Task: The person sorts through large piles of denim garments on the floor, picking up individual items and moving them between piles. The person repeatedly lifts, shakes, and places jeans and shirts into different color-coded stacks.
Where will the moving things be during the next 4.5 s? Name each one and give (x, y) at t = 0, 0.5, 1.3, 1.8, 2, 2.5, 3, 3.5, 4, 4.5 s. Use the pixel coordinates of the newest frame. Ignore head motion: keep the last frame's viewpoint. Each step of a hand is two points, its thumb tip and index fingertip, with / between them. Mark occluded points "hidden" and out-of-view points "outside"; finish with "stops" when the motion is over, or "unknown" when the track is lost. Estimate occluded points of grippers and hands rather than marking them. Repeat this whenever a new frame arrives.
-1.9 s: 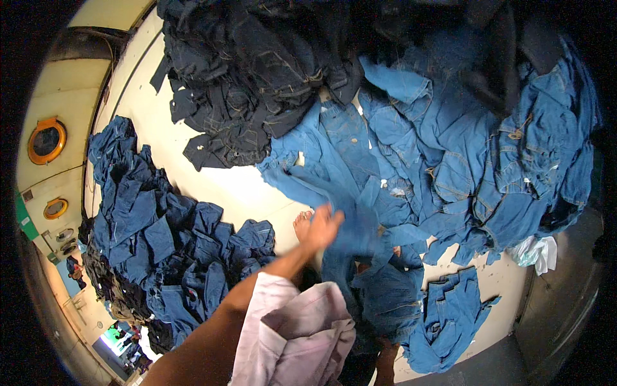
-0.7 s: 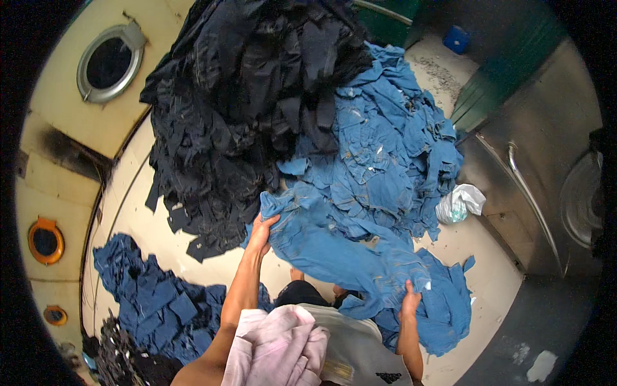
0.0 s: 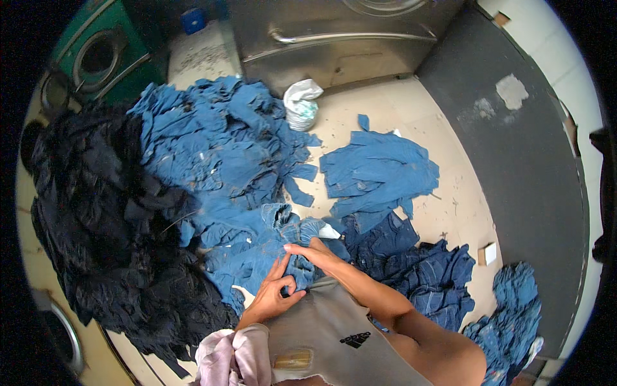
light blue jeans: (284, 246) (315, 222) (370, 159) stops
light blue jeans: hidden hidden hidden (231, 273) (231, 273) (231, 273) (231, 273) (238, 282) (227, 275) (237, 262)
left hand: (302, 292)/(287, 289) (245, 238)/(244, 245) (253, 293)/(256, 295) (264, 343)/(268, 344) (279, 346)/(283, 348) (290, 337)/(295, 338) (265, 284)/(273, 283) (275, 293)/(276, 296) (262, 278)/(254, 275) (262, 266)/(257, 261)
right hand: (289, 245)/(295, 253) (377, 191)/(372, 183) (350, 244)/(349, 243) (341, 249)/(341, 250) (314, 254)/(314, 257) (306, 241)/(304, 242) (277, 242)/(276, 238) (289, 244)/(290, 243) (238, 261)/(235, 258) (263, 239)/(263, 233)

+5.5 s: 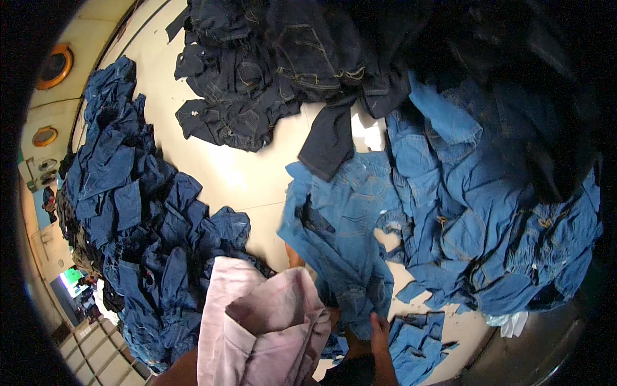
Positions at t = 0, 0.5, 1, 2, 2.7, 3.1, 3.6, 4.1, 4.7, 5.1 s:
light blue jeans: (342, 236) (341, 249) (327, 252) (359, 284) (353, 337) outside hidden outside (405, 349) (405, 349)
left hand: (316, 266)/(315, 257) (307, 243)/(302, 240) (294, 263)/(296, 265) (306, 233)/(301, 230) (382, 288)/(365, 265) outside outside unknown
right hand: (374, 318)/(375, 314) (402, 310)/(406, 307) (343, 270)/(339, 269) (374, 333)/(381, 319) outside/(304, 375) outside unknown

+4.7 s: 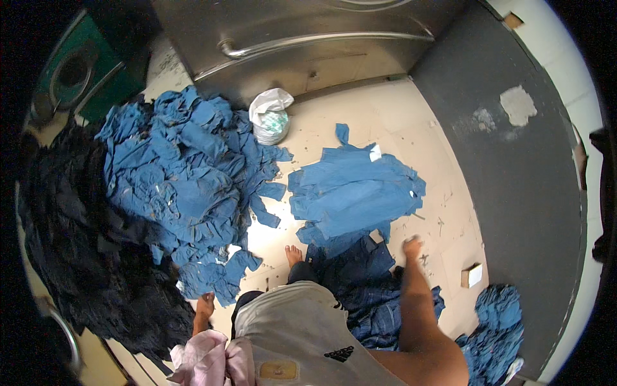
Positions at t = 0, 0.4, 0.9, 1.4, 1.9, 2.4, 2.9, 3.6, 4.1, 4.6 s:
light blue jeans: (214, 275) (214, 275) (214, 275) (214, 275) (217, 275) (233, 288) (215, 297) (175, 267) (203, 237) (164, 216)
left hand: (214, 292)/(213, 295) (236, 333)/(240, 334) (245, 341)/(249, 340) (232, 301)/(236, 303) (245, 299)/(248, 299) (230, 305)/(232, 305) (206, 365)/(206, 358) (144, 298)/(145, 288) (161, 286)/(173, 277) (134, 282)/(136, 266)
right hand: (403, 240)/(412, 240) (288, 268)/(287, 264) (248, 273)/(247, 271) (216, 271)/(212, 262) (200, 272)/(198, 263) (231, 298)/(225, 294) (215, 322)/(203, 320) (164, 265)/(163, 263) (187, 233)/(195, 220) (180, 223)/(182, 217)

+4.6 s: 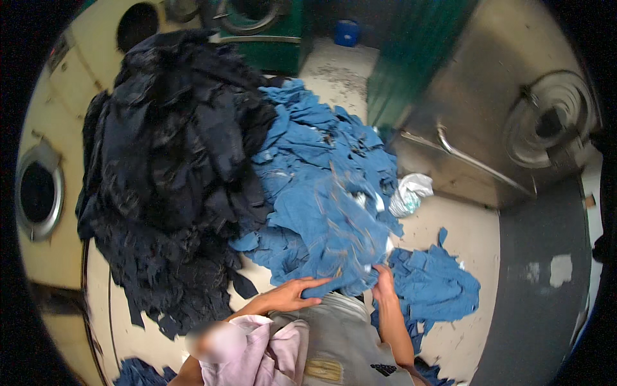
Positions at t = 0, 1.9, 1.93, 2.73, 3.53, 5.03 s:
light blue jeans: (333, 236) (470, 295) (430, 273) (430, 273) (430, 273) hidden
pale pink cloth: (255, 352) (255, 352) (255, 352) (380, 282) (443, 306) (433, 256)
left hand: (320, 300)/(323, 283) (433, 299)/(433, 289) (439, 323)/(446, 307) (398, 288)/(395, 282) (443, 309)/(459, 300) (400, 232)/(391, 238)
right hand: (377, 263)/(373, 256) (454, 296)/(461, 296) (440, 297)/(447, 295) (413, 263)/(400, 266) (519, 333)/(501, 337) (408, 206)/(403, 210)

